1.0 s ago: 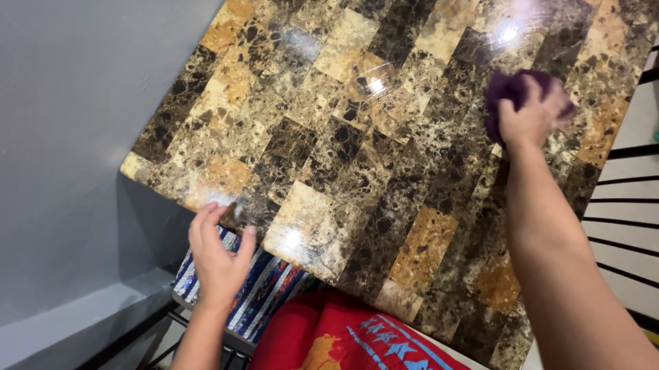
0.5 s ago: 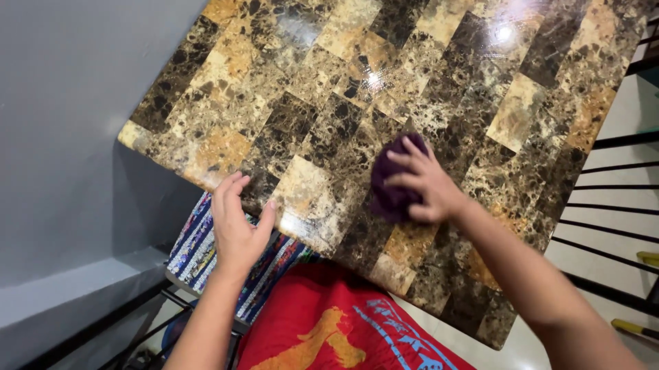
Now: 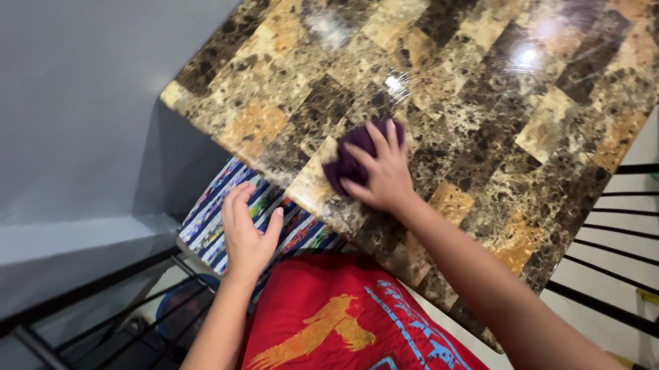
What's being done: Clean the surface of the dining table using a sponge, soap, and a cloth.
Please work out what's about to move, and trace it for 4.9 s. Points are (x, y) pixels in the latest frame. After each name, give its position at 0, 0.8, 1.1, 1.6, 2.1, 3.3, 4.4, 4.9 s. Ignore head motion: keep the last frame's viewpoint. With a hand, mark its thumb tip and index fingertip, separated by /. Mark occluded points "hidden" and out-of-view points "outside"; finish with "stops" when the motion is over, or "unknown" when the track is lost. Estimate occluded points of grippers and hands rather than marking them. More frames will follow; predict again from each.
purple cloth: (362, 157) (433, 263) (459, 281) (294, 177) (250, 147) (491, 300) (629, 94) (543, 95)
left hand: (278, 210)/(253, 188) (329, 211)/(313, 181) (351, 216)/(339, 186) (268, 228)/(241, 207) (234, 258)/(200, 240) (407, 246)/(409, 212) (474, 190)/(451, 164) (486, 189)/(458, 164)
right hand: (345, 184)/(347, 147) (416, 298)/(411, 265) (435, 311)/(437, 283) (284, 205)/(269, 178) (243, 177)/(229, 141) (470, 300)/(501, 286) (612, 93)/(643, 79) (523, 116)/(530, 90)

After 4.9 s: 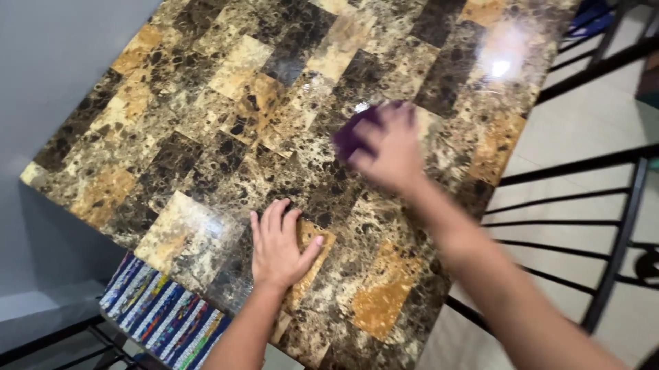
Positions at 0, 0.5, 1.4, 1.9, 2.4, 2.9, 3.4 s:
purple cloth: (371, 131) (419, 187) outside outside outside outside outside
left hand: (320, 235)/(297, 211) (325, 236)/(299, 212) (344, 315)/(332, 295) outside outside outside outside
right hand: (353, 154)/(362, 126) (408, 205)/(416, 179) outside outside outside outside outside

